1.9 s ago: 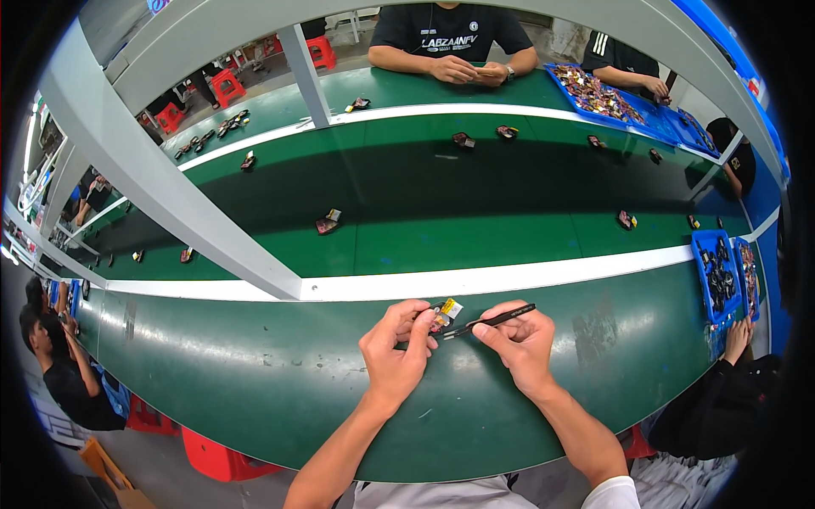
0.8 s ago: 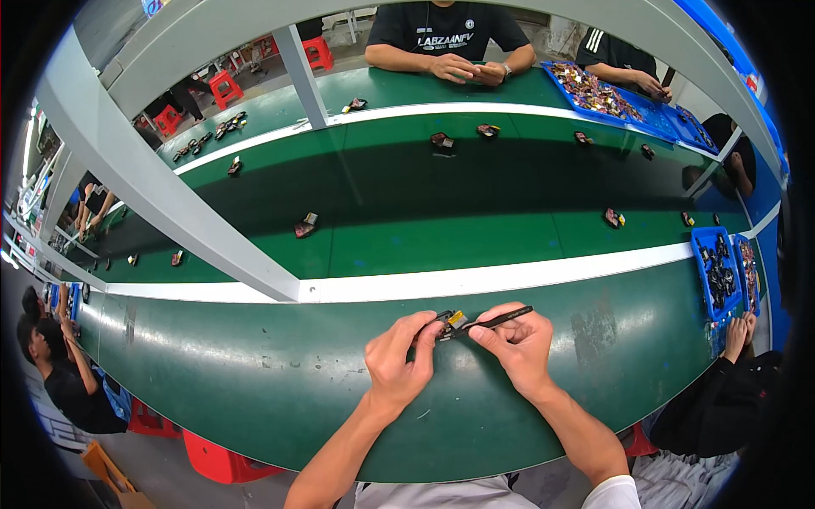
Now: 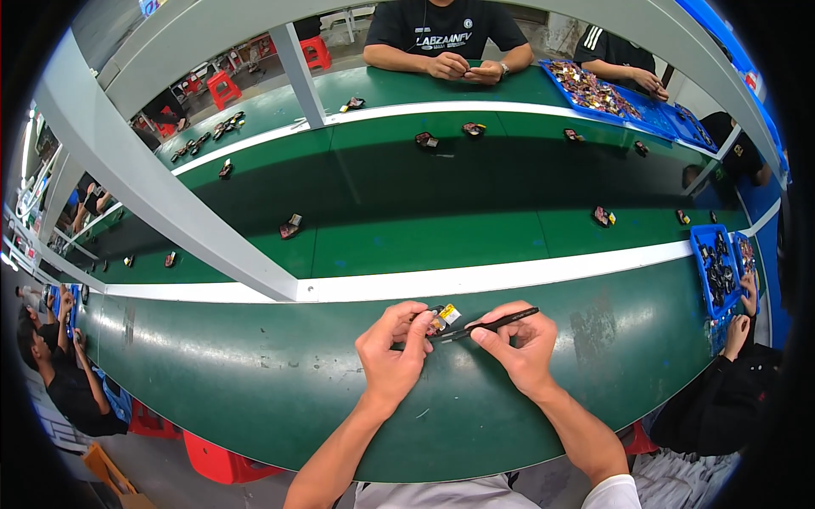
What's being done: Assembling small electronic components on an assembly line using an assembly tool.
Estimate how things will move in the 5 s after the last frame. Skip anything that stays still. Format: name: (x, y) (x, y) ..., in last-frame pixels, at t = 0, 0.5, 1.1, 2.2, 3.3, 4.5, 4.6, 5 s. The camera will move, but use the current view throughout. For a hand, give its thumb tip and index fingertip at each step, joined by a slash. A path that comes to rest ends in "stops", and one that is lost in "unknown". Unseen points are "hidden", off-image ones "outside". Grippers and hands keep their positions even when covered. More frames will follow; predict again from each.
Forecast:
left hand: (426, 314)/(424, 308) (430, 318)/(427, 312) (434, 319)/(431, 313) (436, 317)/(446, 309) stops

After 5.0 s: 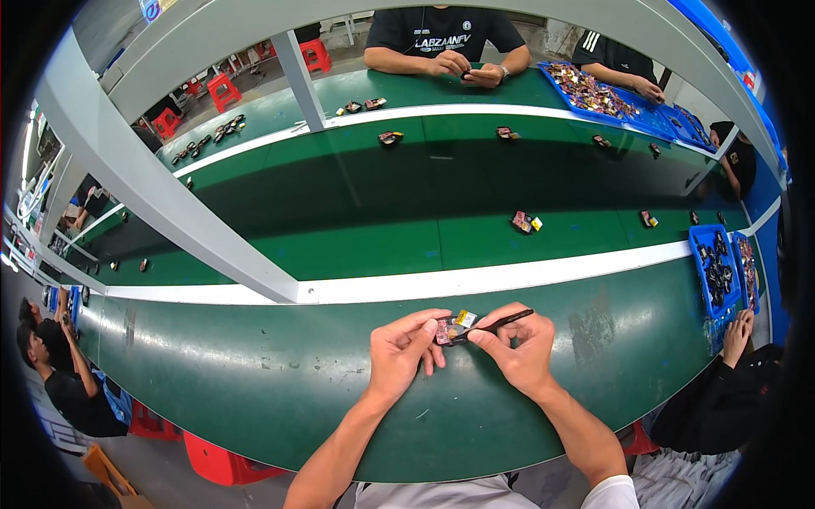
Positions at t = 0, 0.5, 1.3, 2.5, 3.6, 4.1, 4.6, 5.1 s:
black tweezers: (493, 326) (488, 327) (487, 343) (486, 324) stops
small electronic module with yellow-silver battery: (453, 327) (449, 328) (449, 329) (376, 191) (330, 235) stops
small electronic module with yellow-silver battery: (525, 223) (525, 223) (525, 223) (525, 223) (454, 337) stops
left hand: (434, 321)/(448, 314) (434, 321)/(445, 315) (440, 326)/(447, 314) (386, 191)/(373, 195) (432, 315)/(433, 311) (438, 320)/(436, 315) stops
right hand: (473, 332)/(482, 323) (471, 333)/(479, 323) (465, 343)/(471, 339) (473, 324)/(478, 320) (476, 324)/(482, 315) (471, 330)/(479, 320) stops

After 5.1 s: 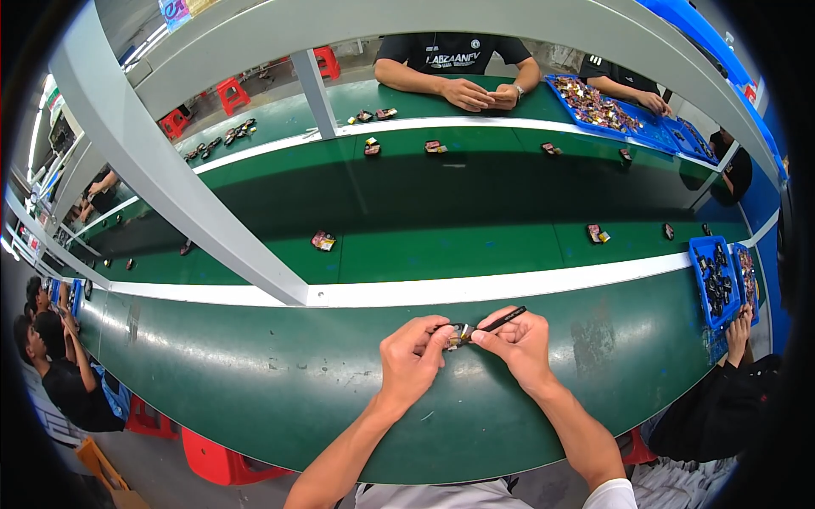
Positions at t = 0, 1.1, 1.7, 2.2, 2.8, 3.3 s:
black tweezers: (492, 326) (486, 338) (485, 337) (482, 340) (483, 354) (481, 344)
small electronic module with yellow-silver battery: (457, 336) (452, 330) (449, 333) (450, 333) (451, 334) (443, 319)
right hand: (476, 332)/(481, 327) (471, 339)/(479, 335) (470, 341)/(479, 333) (468, 343)/(476, 337) (466, 351)/(469, 351) (467, 342)/(473, 339)

